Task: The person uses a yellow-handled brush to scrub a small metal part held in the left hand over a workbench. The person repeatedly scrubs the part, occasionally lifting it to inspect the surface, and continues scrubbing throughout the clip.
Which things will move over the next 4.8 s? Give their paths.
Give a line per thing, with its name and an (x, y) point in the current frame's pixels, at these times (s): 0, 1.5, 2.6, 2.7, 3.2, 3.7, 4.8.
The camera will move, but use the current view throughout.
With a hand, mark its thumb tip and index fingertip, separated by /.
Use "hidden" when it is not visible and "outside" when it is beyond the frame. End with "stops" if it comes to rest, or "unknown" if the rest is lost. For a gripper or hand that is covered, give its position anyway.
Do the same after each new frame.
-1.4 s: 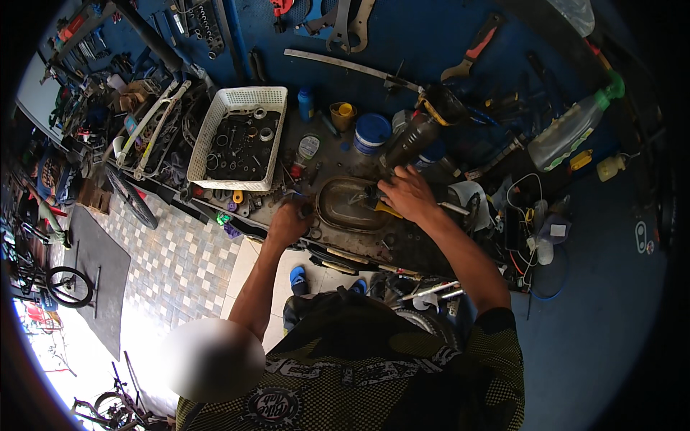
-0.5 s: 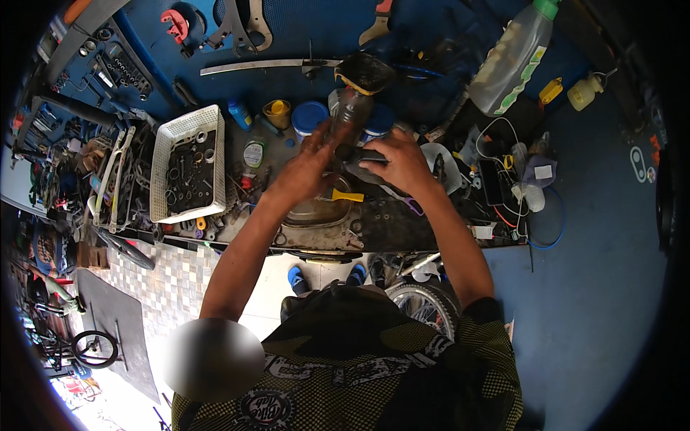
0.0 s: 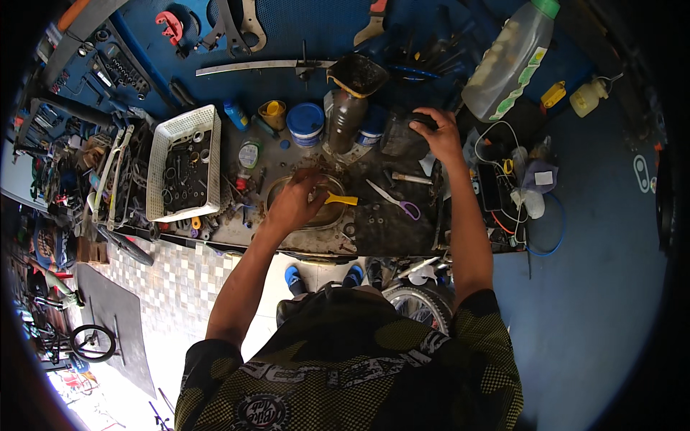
left hand: (324, 196)/(325, 180) (345, 204)/(348, 191) (359, 192)/(358, 187) (331, 194)/(330, 189) (289, 211)/(294, 208) (292, 212)/(294, 206) (303, 199)/(305, 193)
right hand: (411, 124)/(417, 111) (396, 126)/(411, 118) (370, 223)/(372, 215) (366, 223)/(366, 214) (373, 220)/(375, 214) (318, 208)/(320, 204) (329, 198)/(335, 185)

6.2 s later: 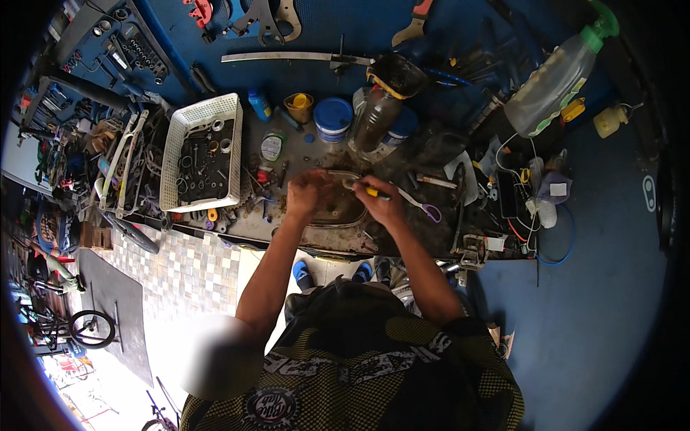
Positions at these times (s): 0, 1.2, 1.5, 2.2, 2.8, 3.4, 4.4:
yellow-handled brush: (370, 191) (364, 196) (365, 198) (365, 189) (376, 194) (362, 199) (383, 199)
small metal part: (327, 183) (324, 196) (322, 196) (322, 193) (299, 186) (327, 195) (334, 188)
left hand: (320, 178)/(323, 175) (327, 195)/(325, 178) (325, 194)/(326, 186) (325, 193)/(324, 186) (308, 188)/(310, 184) (325, 193)/(327, 185) (342, 187)/(344, 181)
right hand: (355, 187)/(358, 187) (343, 189)/(348, 189) (345, 195)/(350, 192) (345, 184)/(351, 186) (360, 190)/(364, 192) (348, 196)/(354, 196) (365, 195)/(372, 194)

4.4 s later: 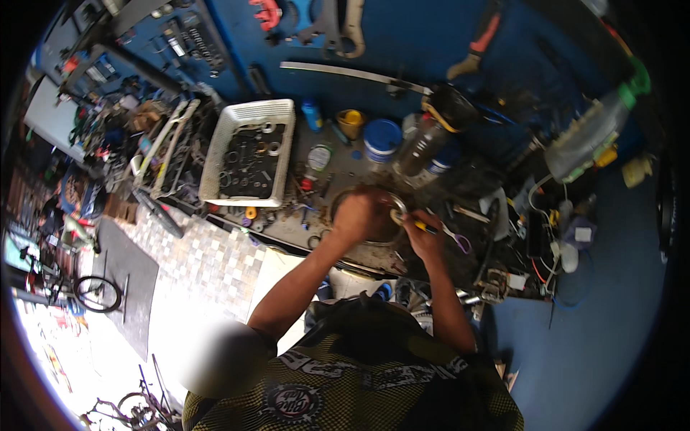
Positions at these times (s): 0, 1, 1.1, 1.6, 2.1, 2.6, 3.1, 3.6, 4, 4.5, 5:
yellow-handled brush: (418, 224) (425, 221) (425, 219) (416, 222) (404, 222) (404, 216) (402, 213) (409, 219) (409, 224) (402, 227) (404, 216)
small metal part: (375, 207) (258, 156) hidden hidden hidden hidden hidden hidden hidden hidden hidden
small metal part: hidden hidden hidden (362, 222) (360, 210) (361, 207) (365, 202) (361, 204) (363, 211) stops
left hand: (383, 207)/(386, 201) (268, 161)/(269, 159) (317, 184)/(321, 178) (364, 227)/(364, 225) (360, 208)/(363, 207) (365, 205)/(366, 198) (365, 204)/(367, 193) (362, 200)/(365, 193) (367, 209)/(371, 205) (364, 210)/(366, 205) (365, 212)/(365, 204)
right hand: (402, 218)/(409, 218) (413, 213)/(414, 215) (413, 211)/(413, 213) (403, 217)/(407, 217) (393, 220)/(399, 217) (390, 213)/(398, 213) (384, 205)/(392, 206) (395, 213)/(401, 218) (396, 220)/(402, 219) (392, 224)/(398, 220) (385, 212)/(391, 211)

